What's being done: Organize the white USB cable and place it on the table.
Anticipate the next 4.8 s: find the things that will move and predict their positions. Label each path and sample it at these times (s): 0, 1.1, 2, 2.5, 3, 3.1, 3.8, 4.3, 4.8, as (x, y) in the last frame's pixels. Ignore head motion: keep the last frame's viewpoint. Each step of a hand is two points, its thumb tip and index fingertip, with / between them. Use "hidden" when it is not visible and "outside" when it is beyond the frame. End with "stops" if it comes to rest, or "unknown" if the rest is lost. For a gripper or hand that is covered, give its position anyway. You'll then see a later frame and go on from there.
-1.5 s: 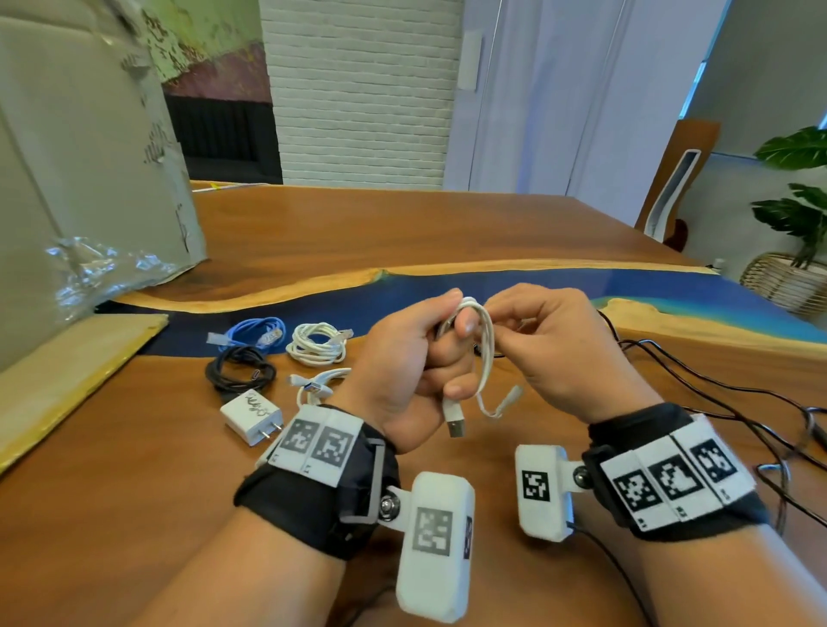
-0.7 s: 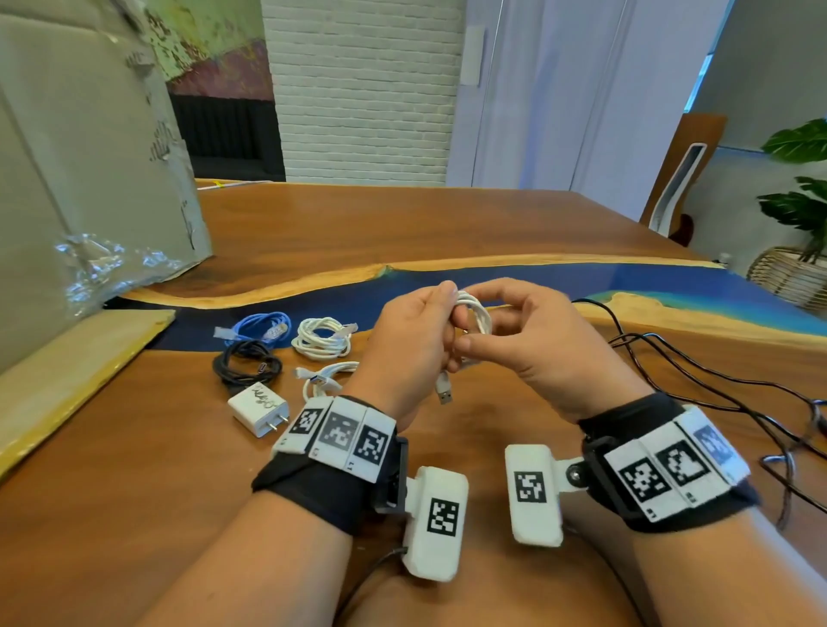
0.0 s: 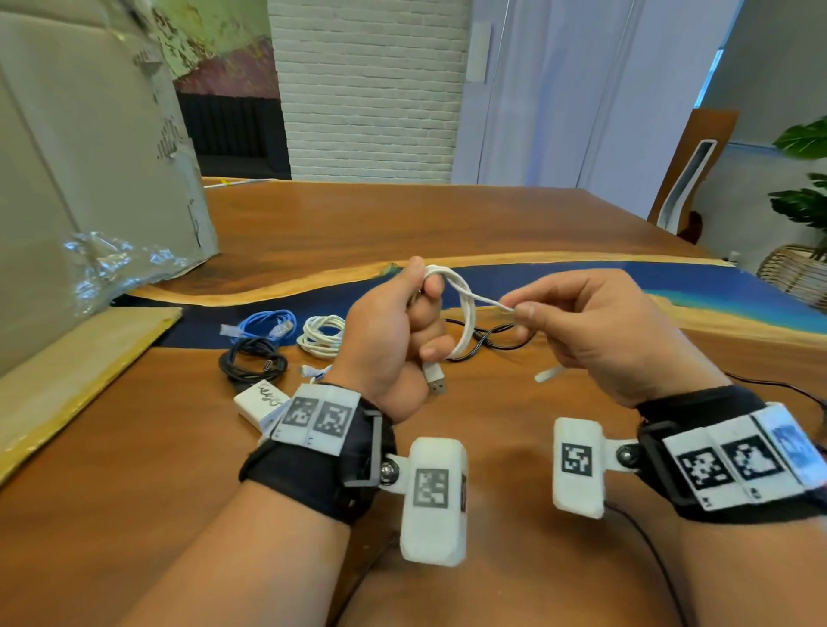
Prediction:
white USB cable: (455, 310) (486, 301) (476, 290) (463, 265) (476, 265) (480, 269) (482, 282) (484, 294) (480, 303)
left hand: (416, 259)/(437, 294) (461, 288)/(489, 305) (448, 282)/(476, 283) (439, 274)/(460, 269) (457, 278)/(477, 275) (459, 284)/(479, 280) (465, 293)/(482, 285) (461, 291)/(477, 296) (456, 289)/(467, 287)
right hand: (522, 305)/(505, 306) (504, 297)/(506, 283) (508, 298)/(506, 278) (503, 301)/(517, 304) (510, 294)/(518, 292) (515, 289)/(516, 287) (504, 292)/(513, 261) (507, 303)/(495, 276) (499, 303)/(490, 281)

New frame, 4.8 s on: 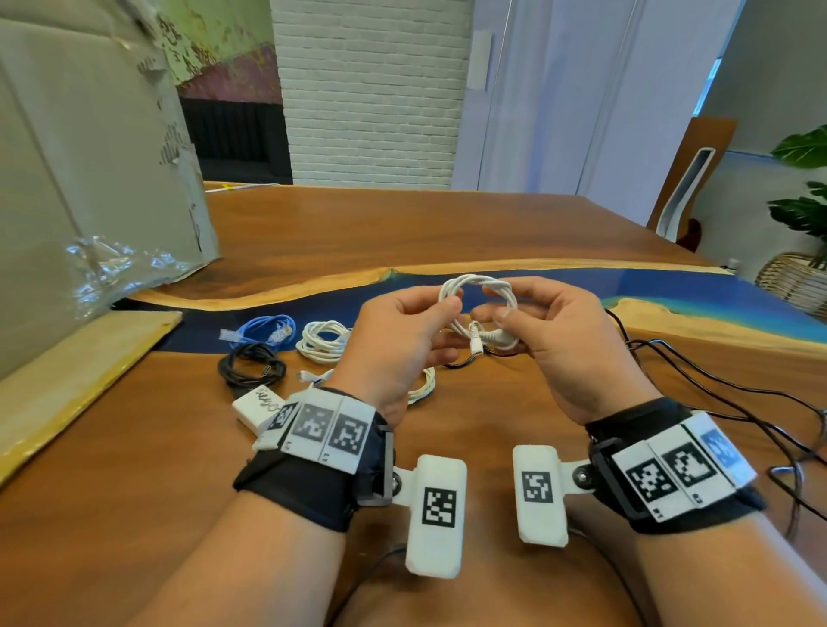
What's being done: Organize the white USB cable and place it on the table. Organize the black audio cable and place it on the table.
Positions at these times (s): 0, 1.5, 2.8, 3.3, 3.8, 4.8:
white USB cable: (478, 310) (391, 310) stops
black audio cable: (711, 384) (711, 384) (645, 289) (590, 298) (586, 307) (615, 297)
left hand: (454, 297)/(465, 295) (413, 265)/(409, 272) (597, 309)/(594, 308) (492, 291)/(511, 292) (507, 299)/(531, 295) (555, 301)/(559, 318)
right hand: (497, 311)/(488, 289) (547, 300)/(540, 282) (654, 295)/(645, 280) (638, 285)/(633, 288) (643, 250)/(649, 213) (617, 281)/(600, 235)

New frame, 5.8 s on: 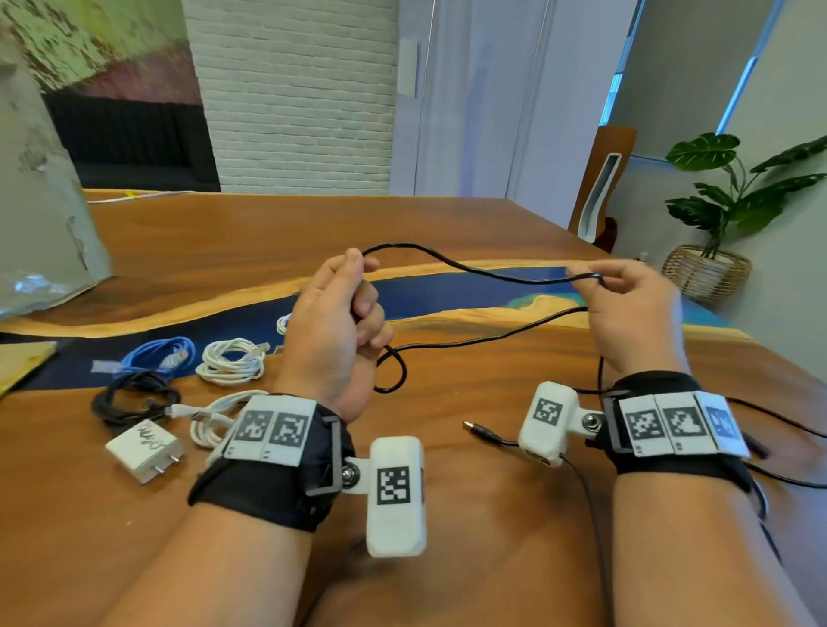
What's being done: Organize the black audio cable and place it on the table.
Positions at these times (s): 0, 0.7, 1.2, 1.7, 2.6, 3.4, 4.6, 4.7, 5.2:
black audio cable: (481, 310) (501, 312) (504, 312) (465, 327) (560, 369) (488, 350) (543, 319) (529, 301) (547, 308)
left hand: (353, 257)/(377, 270) (479, 317)/(491, 351) (391, 305)/(437, 287) (432, 262)/(440, 307) (554, 301)/(548, 339) (340, 253)/(373, 262) (467, 187)/(506, 195) (434, 158)/(479, 159) (464, 176)/(509, 176)
right hand: (578, 263)/(581, 261) (485, 321)/(477, 306) (571, 228)/(569, 271) (482, 301)/(496, 317) (540, 326)/(525, 314) (558, 370)/(548, 371) (575, 322)/(585, 349) (581, 333)/(593, 360) (574, 297)/(540, 323)

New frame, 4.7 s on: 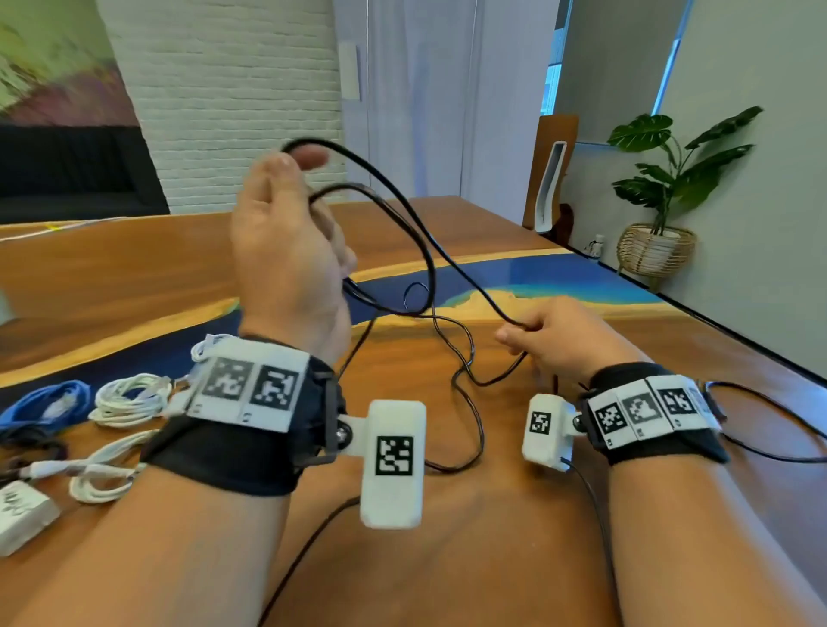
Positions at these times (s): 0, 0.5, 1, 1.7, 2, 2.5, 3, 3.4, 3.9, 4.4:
black audio cable: (424, 304) (433, 310) (446, 364) (418, 357) (408, 359) (401, 380) (383, 382) (384, 391) (408, 381) (385, 393)
left hand: (279, 165)/(325, 162) (311, 181)/(359, 178) (381, 277)/(383, 200) (255, 160)/(285, 163) (296, 221)/(337, 232) (334, 258)/(372, 255) (280, 271)/(309, 262) (297, 295)/(269, 294) (409, 366)/(423, 386) (341, 344)/(363, 352)
right hand: (495, 328)/(510, 354) (468, 295)/(443, 324) (474, 282)/(505, 315) (532, 306)/(530, 313) (538, 231)/(507, 216) (422, 318)/(418, 277) (490, 248)/(472, 261) (443, 287)/(462, 310) (392, 305)/(405, 296) (416, 293)/(421, 326)

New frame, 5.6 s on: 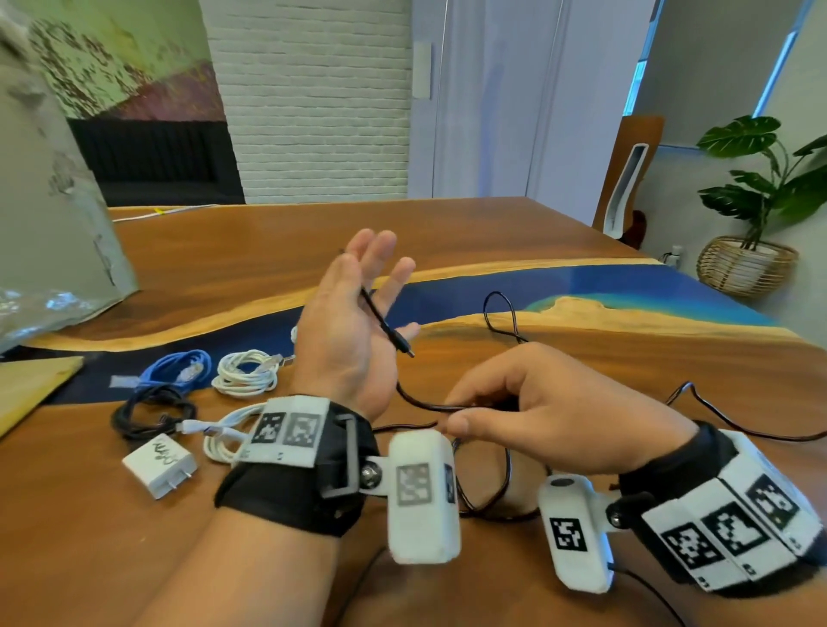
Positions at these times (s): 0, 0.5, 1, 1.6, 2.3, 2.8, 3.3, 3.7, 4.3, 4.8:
black audio cable: (446, 403) (517, 390) (469, 352) (505, 374) (459, 345) (501, 360) (488, 336) (470, 326) (437, 303) (487, 367)
left hand: (347, 257)/(377, 234) (479, 312)/(534, 341) (406, 270)/(446, 253) (473, 330)/(505, 344) (404, 262)/(440, 248) (490, 353)/(502, 385) (446, 287)/(456, 313) (429, 264)/(477, 268) (378, 251)/(420, 226) (480, 331)/(496, 354)
right hand: (443, 415)/(434, 426) (558, 291)/(548, 294) (485, 361)/(449, 337) (516, 325)/(506, 317) (469, 386)/(432, 376) (491, 377)/(512, 376) (596, 272)/(605, 314) (508, 391)/(491, 300) (474, 390)/(440, 387) (533, 412)/(498, 371)

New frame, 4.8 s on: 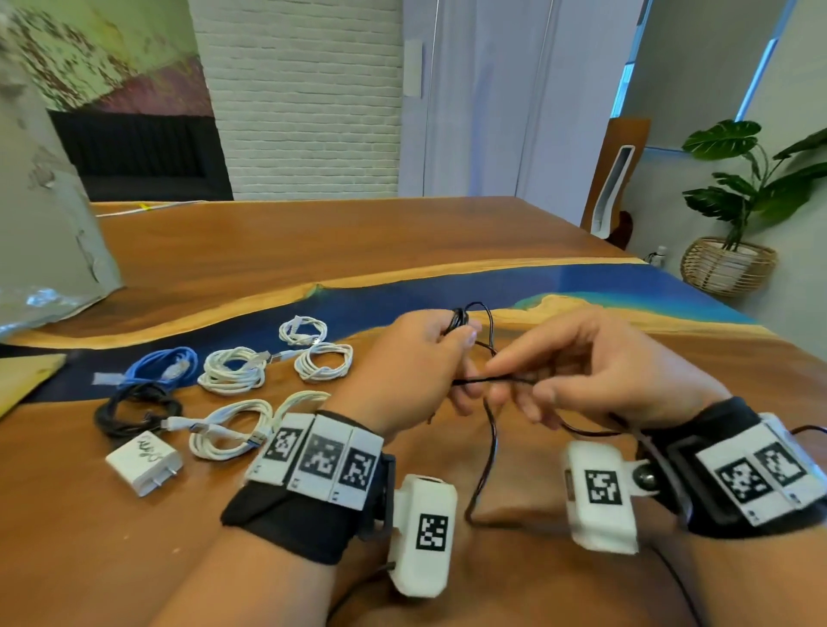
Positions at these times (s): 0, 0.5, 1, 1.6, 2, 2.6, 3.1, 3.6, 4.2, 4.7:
black audio cable: (472, 362) (486, 350) (454, 312) (380, 306) (493, 369) (418, 325) (500, 401) (399, 294) (380, 295) (463, 319)
left hand: (466, 327)/(481, 350) (462, 300)/(477, 338) (403, 265)/(423, 279) (327, 247)/(354, 249) (483, 302)/(522, 379) (401, 280)/(421, 277) (501, 347)/(516, 405) (344, 266)/(359, 278) (312, 270)/(337, 277) (420, 263)/(446, 289)
right hand: (515, 405)/(482, 365) (539, 311)/(514, 281) (547, 290)/(543, 273) (467, 366)/(442, 360) (546, 298)/(535, 289) (447, 393)/(437, 413) (505, 369)/(526, 374) (568, 279)/(537, 308) (614, 289)/(594, 316) (560, 324)/(536, 270)

